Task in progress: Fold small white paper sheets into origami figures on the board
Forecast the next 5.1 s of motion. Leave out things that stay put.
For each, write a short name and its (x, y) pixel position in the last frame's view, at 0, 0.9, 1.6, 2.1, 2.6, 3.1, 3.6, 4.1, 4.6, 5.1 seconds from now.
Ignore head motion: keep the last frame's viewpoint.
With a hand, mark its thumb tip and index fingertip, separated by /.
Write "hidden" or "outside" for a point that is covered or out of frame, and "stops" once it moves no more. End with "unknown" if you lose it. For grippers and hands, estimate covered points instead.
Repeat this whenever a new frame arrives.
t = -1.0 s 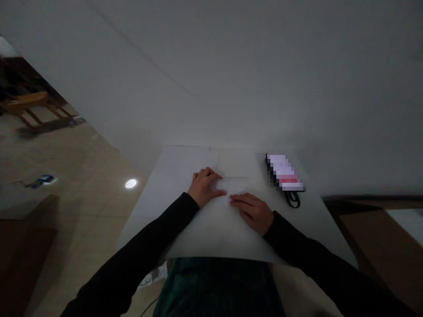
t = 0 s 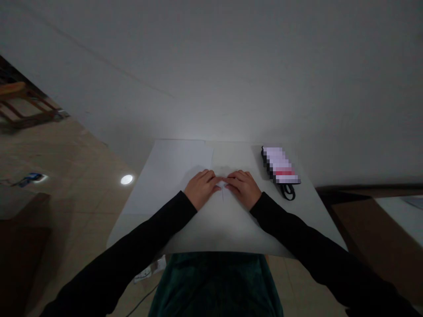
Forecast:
folded white paper sheet: (223, 189) (222, 194) (223, 193) (222, 192) (221, 191) (222, 190) (226, 177) (224, 170) (225, 175) (223, 187)
left hand: (220, 189)/(222, 180) (220, 195)/(221, 184) (215, 194)/(212, 186) (214, 194)/(212, 187) (215, 190)/(213, 171) (214, 194)/(213, 182) (226, 169)/(219, 149) (227, 160)/(216, 156) (216, 162)/(221, 176) (219, 188)/(219, 179)
right hand: (226, 186)/(222, 181) (225, 196)/(217, 189) (241, 189)/(233, 183) (240, 189)/(233, 184) (233, 185)/(234, 185) (230, 191)/(236, 185) (232, 188)/(236, 190) (235, 165)/(234, 166) (236, 174)/(236, 173) (226, 186)/(228, 184)

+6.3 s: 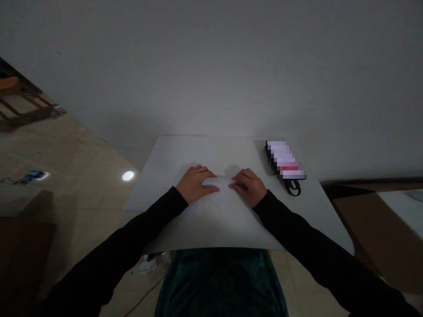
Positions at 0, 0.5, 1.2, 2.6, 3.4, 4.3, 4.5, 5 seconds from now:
folded white paper sheet: (221, 190) (223, 193) (222, 198) (221, 199) (223, 166) (222, 167) (222, 167) (219, 171)
left hand: (219, 190)/(215, 181) (211, 197)/(223, 192) (224, 229)/(223, 193) (210, 207)/(210, 189) (221, 162)/(205, 135) (217, 170)/(217, 167) (212, 165)/(214, 164) (218, 173)/(215, 167)
right hand: (230, 185)/(231, 182) (233, 191)/(230, 191) (228, 199)/(222, 192) (234, 197)/(234, 187) (226, 168)/(230, 171) (242, 159)/(231, 165) (239, 166)/(230, 163) (231, 181)/(230, 160)

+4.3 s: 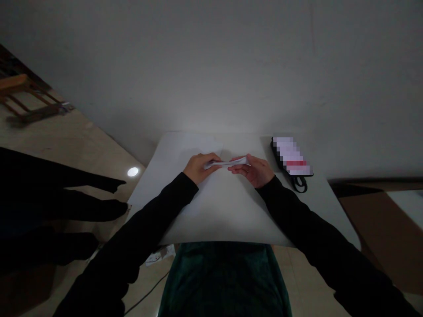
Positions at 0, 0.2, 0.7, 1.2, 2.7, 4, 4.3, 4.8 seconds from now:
left hand: (222, 166)/(222, 163) (217, 161)/(219, 160) (223, 169)/(220, 163) (219, 163)/(216, 159) (231, 172)/(228, 162) (236, 169)/(231, 166) (232, 174)/(227, 150) (216, 172)/(212, 143)
right hand: (247, 155)/(236, 161) (244, 162)/(236, 159) (237, 177)/(235, 156) (248, 167)/(249, 153) (235, 171)/(231, 169) (235, 166)/(237, 167) (237, 166)/(241, 171) (245, 163)/(247, 167)

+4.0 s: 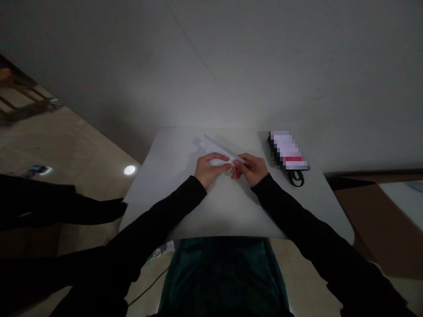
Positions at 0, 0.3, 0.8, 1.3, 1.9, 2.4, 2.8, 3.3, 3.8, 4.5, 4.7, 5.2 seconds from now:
folded white paper sheet: (222, 155) (226, 153) (231, 156) (232, 164) (231, 162) (230, 161) (233, 157) (232, 158) (232, 145) (229, 146) (229, 147) (217, 157)
left hand: (233, 165)/(228, 161) (229, 170)/(224, 145) (213, 168)/(208, 138) (212, 164)/(214, 161) (215, 163)/(215, 158) (215, 157)/(208, 147) (216, 156)/(208, 153) (210, 158)/(213, 161) (217, 154)/(215, 149) (215, 146)/(208, 152) (217, 147)/(207, 146) (230, 154)/(232, 154)
right hand: (233, 161)/(235, 162) (234, 161)/(239, 167) (242, 158)/(245, 162) (241, 165)/(245, 170) (244, 158)/(247, 164) (244, 160)/(248, 166) (249, 151)/(254, 139) (251, 152)/(254, 153) (249, 150)/(252, 150) (243, 150)/(252, 155) (242, 151)/(253, 146) (228, 161)/(232, 160)

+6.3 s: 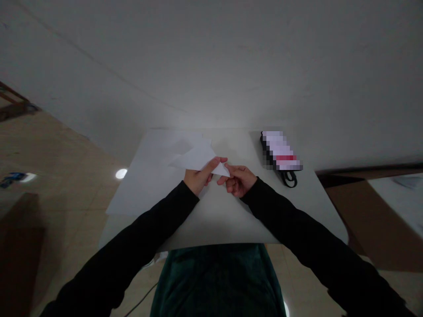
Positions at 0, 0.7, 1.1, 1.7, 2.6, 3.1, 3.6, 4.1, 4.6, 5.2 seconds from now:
folded white paper sheet: (202, 158) (202, 158) (214, 151) (221, 149) (222, 148) (221, 152) (218, 154) (218, 151) (208, 159) (215, 164)
left hand: (218, 158)/(224, 160) (221, 159)/(226, 163) (212, 151)/(215, 164) (209, 149)/(207, 143) (206, 149)/(203, 146) (208, 155)/(208, 157) (208, 156)/(206, 159) (204, 148)/(201, 137) (206, 153)/(209, 148) (222, 164)/(218, 149)
right hand: (222, 163)/(219, 177) (220, 170)/(219, 177) (231, 159)/(228, 163) (237, 155)/(234, 159) (237, 154)/(234, 158) (236, 154)/(232, 158) (231, 157)/(230, 162) (230, 160)/(230, 165) (220, 168)/(221, 166) (216, 174)/(218, 167)

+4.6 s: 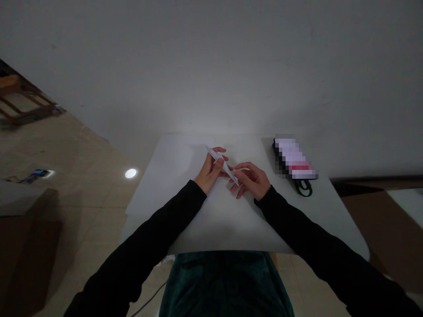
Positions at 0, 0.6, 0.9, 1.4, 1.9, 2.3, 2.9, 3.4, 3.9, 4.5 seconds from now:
folded white paper sheet: (223, 165) (229, 169) (229, 171) (233, 173) (228, 173) (233, 164) (233, 168) (231, 167) (230, 168) (230, 174)
left hand: (223, 159)/(224, 153) (237, 169)/(232, 155) (233, 167)/(232, 155) (233, 169)/(225, 157) (225, 168)/(211, 173) (234, 167)/(233, 163) (234, 172)/(234, 167) (231, 169)/(229, 164) (232, 167)/(227, 161) (231, 164)/(228, 163)
right hand: (235, 174)/(235, 171) (231, 180)/(232, 172) (232, 179)/(233, 172) (244, 175)/(241, 167) (233, 186)/(237, 174) (242, 179)/(238, 169) (249, 167)/(249, 166) (249, 164)/(250, 166) (243, 169)/(245, 168) (238, 175)/(236, 172)

